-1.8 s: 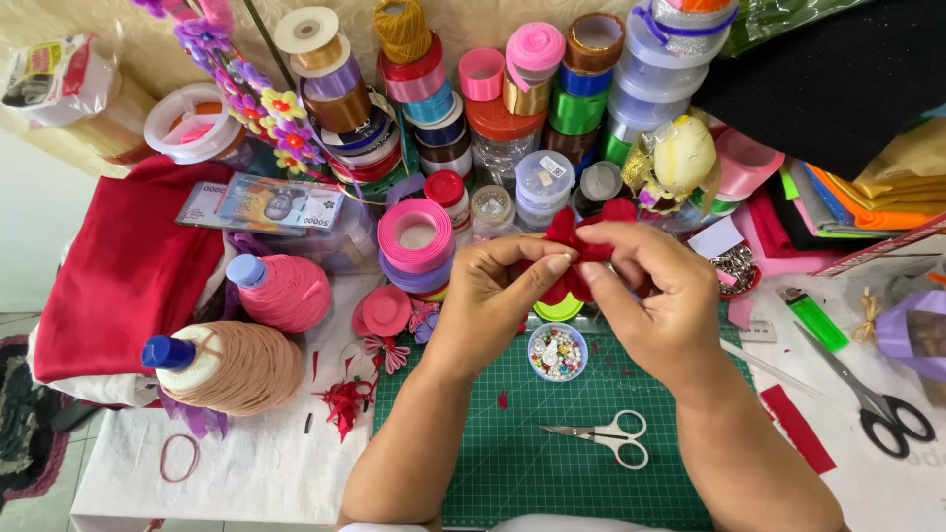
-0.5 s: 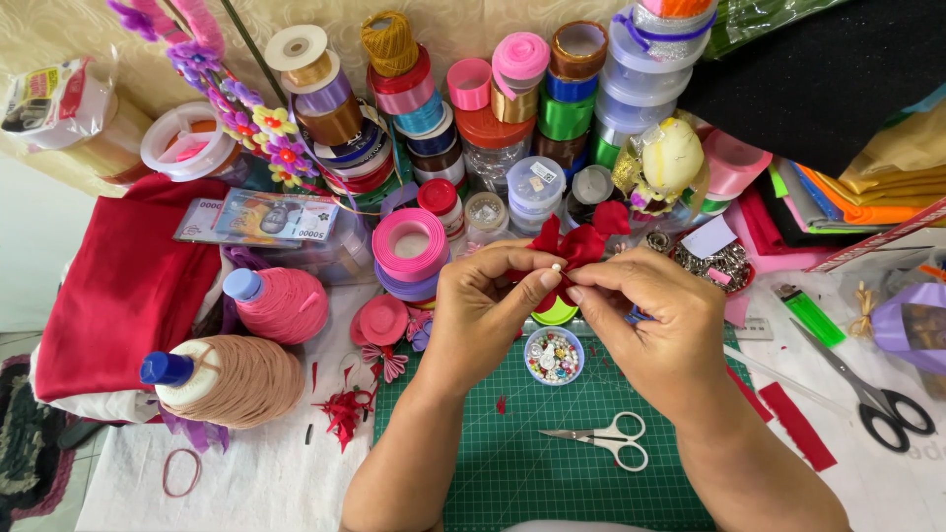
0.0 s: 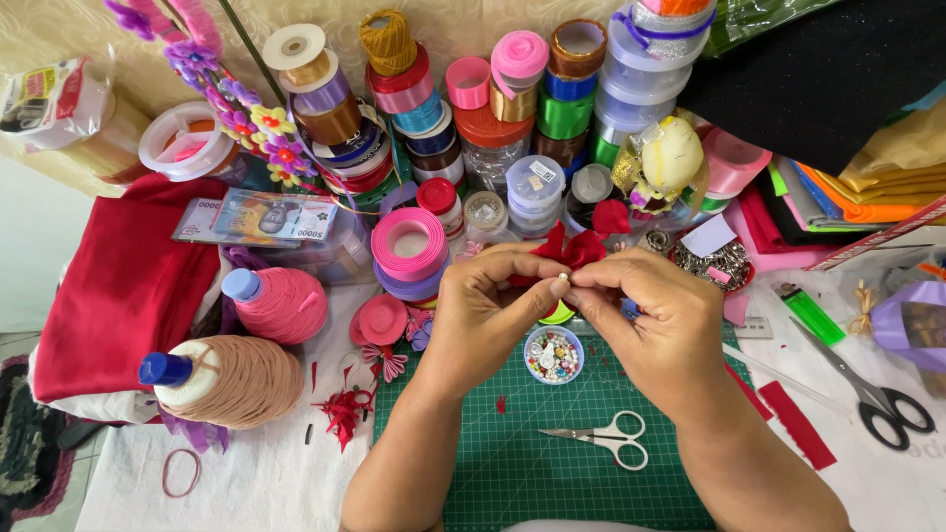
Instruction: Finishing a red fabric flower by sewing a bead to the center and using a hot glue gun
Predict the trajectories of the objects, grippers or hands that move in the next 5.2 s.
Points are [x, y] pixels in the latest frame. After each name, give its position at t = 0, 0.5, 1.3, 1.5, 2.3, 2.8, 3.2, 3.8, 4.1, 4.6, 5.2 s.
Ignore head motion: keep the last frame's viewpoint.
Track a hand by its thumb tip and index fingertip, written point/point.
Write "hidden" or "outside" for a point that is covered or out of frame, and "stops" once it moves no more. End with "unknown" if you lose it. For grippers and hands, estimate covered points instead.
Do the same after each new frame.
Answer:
left hand: [564, 286]/[560, 268] [544, 262]/[536, 241] [546, 263]/[540, 239] [547, 262]/[539, 238] [553, 266]/[547, 245] [554, 267]/[558, 254] [555, 264]/[570, 252] [557, 266]/[572, 256] [555, 265]/[570, 248] [562, 264]/[582, 253] [549, 269]/[555, 241]
right hand: [574, 279]/[565, 278] [566, 276]/[567, 274] [567, 274]/[566, 270] [567, 271]/[565, 269] [577, 272]/[573, 268] [584, 274]/[573, 274] [589, 270]/[575, 272] [589, 270]/[579, 278] [586, 268]/[581, 274] [584, 268]/[586, 278] [568, 271]/[570, 261]

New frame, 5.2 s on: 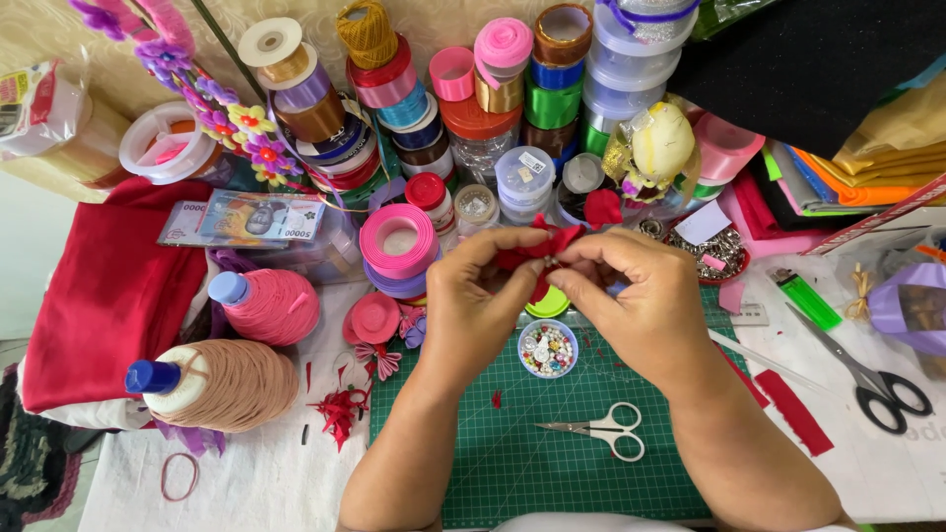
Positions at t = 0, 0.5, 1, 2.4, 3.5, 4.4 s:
red fabric flower: [542, 256] [540, 260] [541, 266] [551, 314] [530, 318] [547, 305]
white pearl bead: [548, 262] [551, 263] [548, 268] [554, 320] [532, 324] [552, 312]
left hand: [538, 263]/[544, 235] [531, 255]/[539, 232] [542, 266]/[534, 231] [551, 321]/[544, 261] [519, 320]/[528, 264] [543, 314]/[541, 245]
right hand: [557, 265]/[560, 255] [558, 265]/[559, 257] [585, 252]/[583, 238] [636, 220]/[629, 226] outside/[917, 239] [903, 199]/[882, 192]

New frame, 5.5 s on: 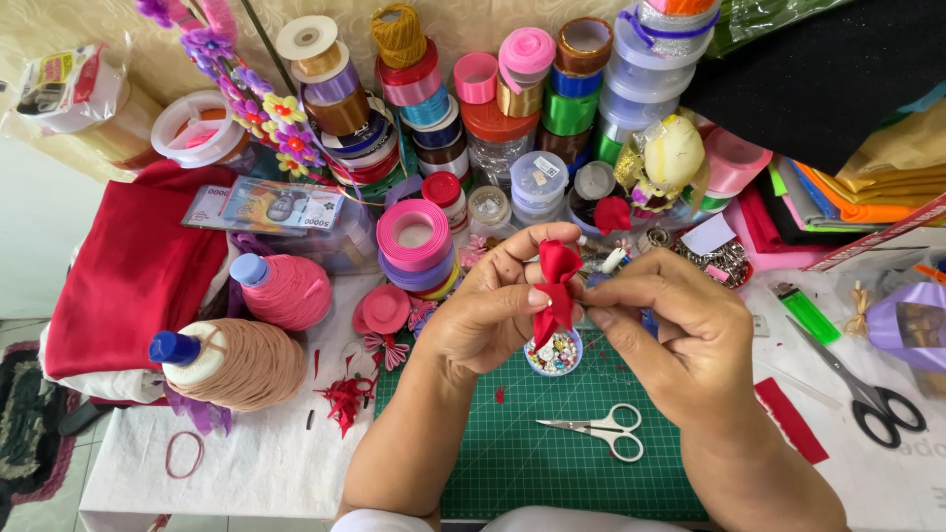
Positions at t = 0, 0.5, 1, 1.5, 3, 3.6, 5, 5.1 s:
red fabric flower: [554, 293] [552, 296] [563, 287] [566, 286] [567, 294] [565, 294] [557, 268] [561, 270]
white pearl bead: hidden hidden [562, 296] [567, 296] [570, 304] [568, 304] [563, 274] [568, 276]
sewing needle with thread: [576, 303] [580, 308] hidden hidden hidden hidden [594, 288] [574, 283]
left hand: [545, 297]/[574, 233] [547, 299]/[576, 234] [554, 290]/[560, 224] [557, 291]/[556, 224] [560, 297]/[561, 230] [560, 297]/[557, 230] [556, 270]/[536, 210] [560, 271]/[538, 211]
right hand: [592, 309]/[588, 295] [591, 313]/[591, 297] [596, 294]/[592, 282] [592, 293]/[587, 277] [592, 296]/[584, 285] [590, 297]/[583, 287] [603, 286]/[607, 274] [584, 284]/[587, 274]

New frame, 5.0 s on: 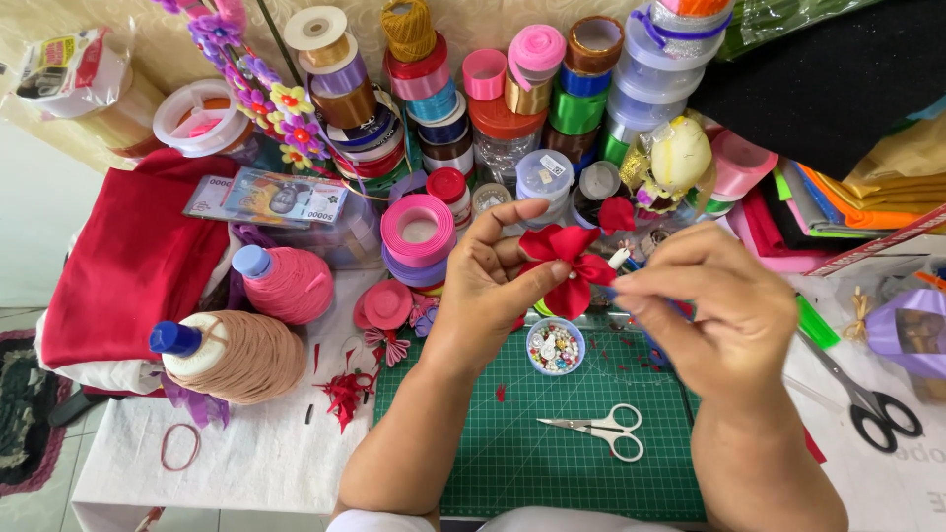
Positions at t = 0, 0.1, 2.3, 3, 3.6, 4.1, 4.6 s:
red fabric flower: [566, 267] [570, 270] [565, 255] [554, 245] [594, 277] [599, 269] [586, 250]
white pearl bead: [572, 273] [577, 275] [564, 261] [554, 245] [598, 284] [603, 272] [588, 255]
sewing needle with thread: [605, 288] [585, 283] hidden hidden hidden hidden hidden
left hand: [565, 269]/[545, 209] [570, 270]/[548, 210] [560, 254]/[571, 211] [566, 261]/[546, 227] [617, 310]/[586, 227] [597, 280]/[572, 213] [585, 255]/[542, 184]
right hand: [614, 286]/[619, 274] [595, 283]/[598, 274] unknown

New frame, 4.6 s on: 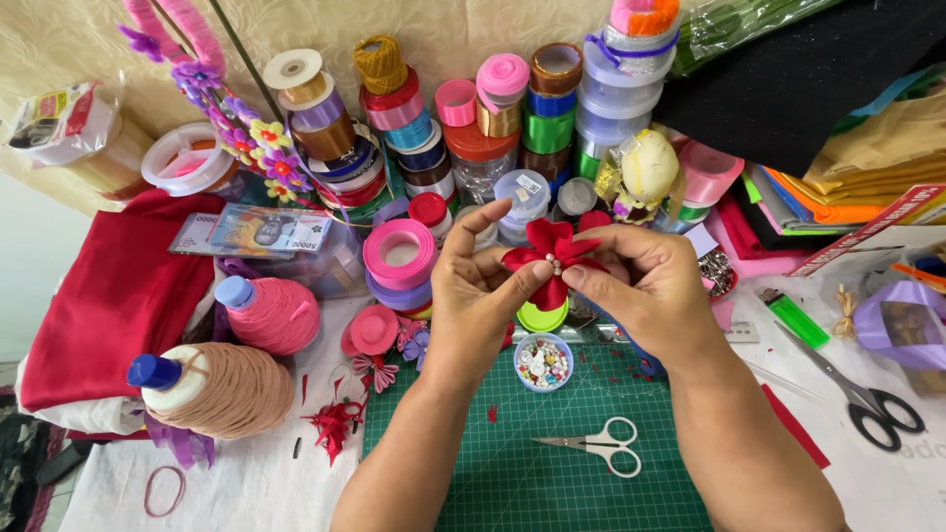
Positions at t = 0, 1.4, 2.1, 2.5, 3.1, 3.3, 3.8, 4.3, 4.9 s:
red fabric flower: [553, 262] [496, 233] [526, 260] [541, 267] stops
white pearl bead: [556, 266] [497, 236] [525, 260] [541, 267] stops
left hand: [552, 266]/[508, 202] [496, 243]/[445, 195] [527, 271]/[490, 204] [539, 279]/[508, 210] stops
right hand: [558, 258]/[561, 252] [623, 247]/[592, 250] [583, 359]/[562, 371] [589, 374]/[588, 386] [569, 376]/[573, 378] [573, 378]/[573, 381] [576, 380]/[581, 389] [568, 385]/[566, 386] [554, 378]/[555, 388]

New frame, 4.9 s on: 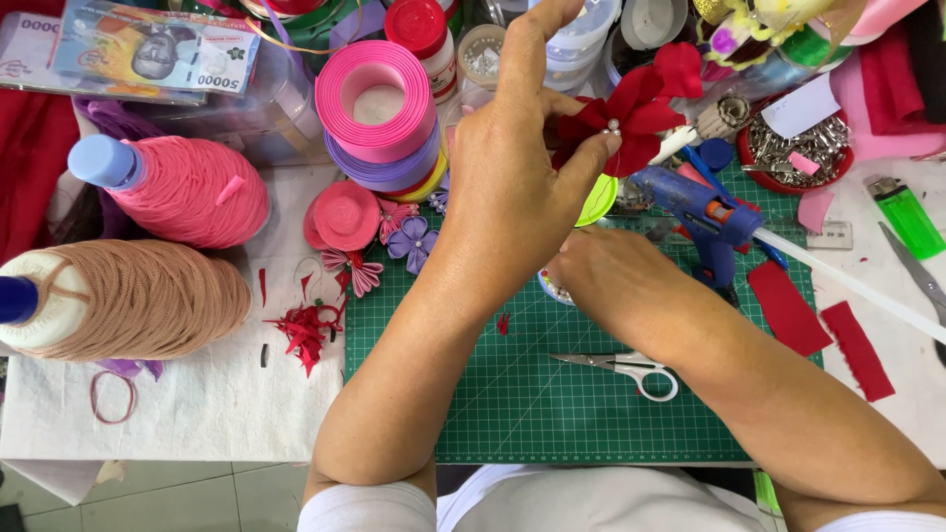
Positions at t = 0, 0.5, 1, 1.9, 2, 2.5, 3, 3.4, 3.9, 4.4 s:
red fabric flower: [615, 124] [614, 124] [612, 123] [613, 122] [613, 122] [614, 122] [612, 119] [562, 26] [570, 41] [608, 79]
white pearl bead: [613, 124] [613, 124] [611, 123] [611, 122] [612, 122] [612, 122] [610, 119] [560, 28] [568, 38] [608, 76]
white pearl bead: hidden hidden hidden hidden hidden hidden hidden [572, 211] [636, 135] [669, 99]
left hand: [608, 144]/[575, 14] [606, 145]/[573, 9] [608, 140]/[570, 6] [608, 141]/[569, 6] [606, 141]/[569, 6] [608, 140]/[570, 4] [608, 136]/[569, 1] [564, 43]/outside [583, 51]/outside [626, 92]/outside
right hand: [579, 273]/[578, 286] [577, 282]/[599, 282] [566, 269]/[556, 280] [561, 281]/[544, 287] [562, 282]/[545, 288] [560, 278]/[549, 299] [559, 268]/[542, 280] [592, 221]/[576, 211] [643, 145]/[625, 116] [668, 102]/[667, 82]

